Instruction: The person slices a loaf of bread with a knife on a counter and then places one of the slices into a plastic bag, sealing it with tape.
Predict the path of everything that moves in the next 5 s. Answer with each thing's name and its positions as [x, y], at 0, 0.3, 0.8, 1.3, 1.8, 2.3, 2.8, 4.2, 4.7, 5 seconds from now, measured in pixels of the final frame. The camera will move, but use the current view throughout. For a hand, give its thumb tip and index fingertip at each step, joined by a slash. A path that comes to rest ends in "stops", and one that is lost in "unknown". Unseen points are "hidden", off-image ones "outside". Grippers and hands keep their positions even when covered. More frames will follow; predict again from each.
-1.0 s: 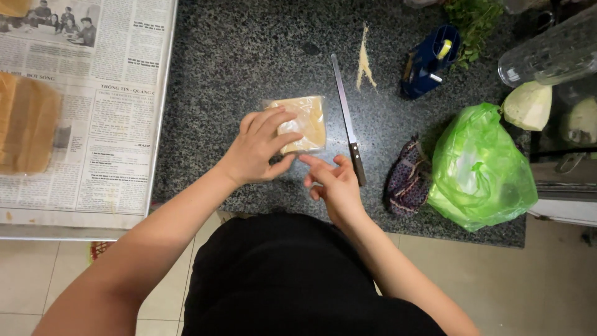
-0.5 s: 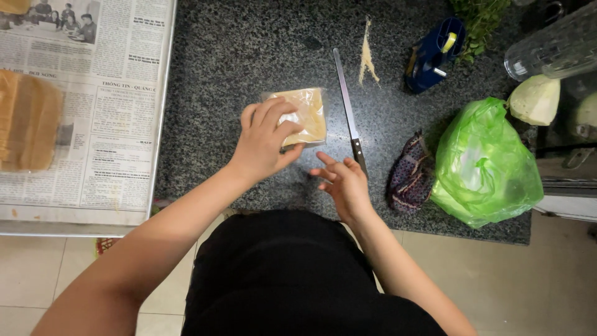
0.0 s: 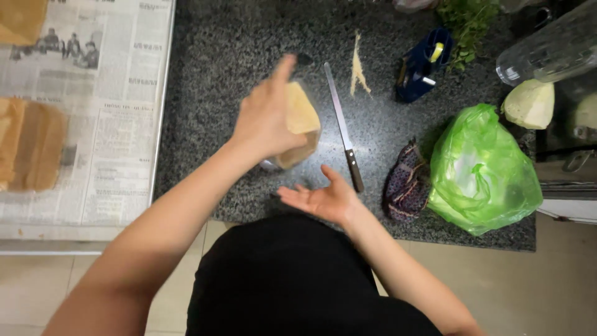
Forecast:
bread block in clear plastic bag: [293, 126] [304, 132] [290, 139] [291, 135] [290, 138] [291, 138] [288, 137] [272, 124] [269, 122] [269, 120]
left hand: [305, 138]/[286, 55] [284, 158]/[233, 92] [280, 168]/[267, 126] [249, 134]/[254, 130] [234, 147]/[224, 133] [249, 136]/[253, 138] [270, 132]/[268, 120] [243, 151]/[270, 134] [236, 148]/[269, 131] [242, 148]/[268, 129]
right hand: [319, 166]/[297, 181] [350, 127]/[323, 115] [310, 132]/[319, 115] [337, 131]/[336, 125] [337, 142]/[346, 115] [337, 130]/[336, 133] [315, 131]/[312, 122] [442, 82]/[439, 89] [437, 73]/[429, 74] [438, 88]/[428, 92]

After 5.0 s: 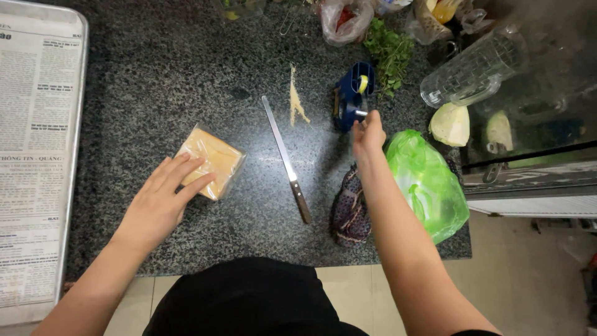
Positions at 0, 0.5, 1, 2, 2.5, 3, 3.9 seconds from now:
left hand: [184, 194]/[211, 173] [181, 195]/[210, 174] [180, 196]/[211, 174] [189, 201]/[212, 179] [195, 200]/[215, 178] [194, 203]/[214, 183] [196, 206]/[213, 183]
right hand: [375, 111]/[367, 114] [363, 114]/[361, 122] [353, 117]/[351, 119] [358, 118]/[348, 123] [343, 118]/[342, 119] [356, 104]/[342, 120] [342, 118]/[339, 118]

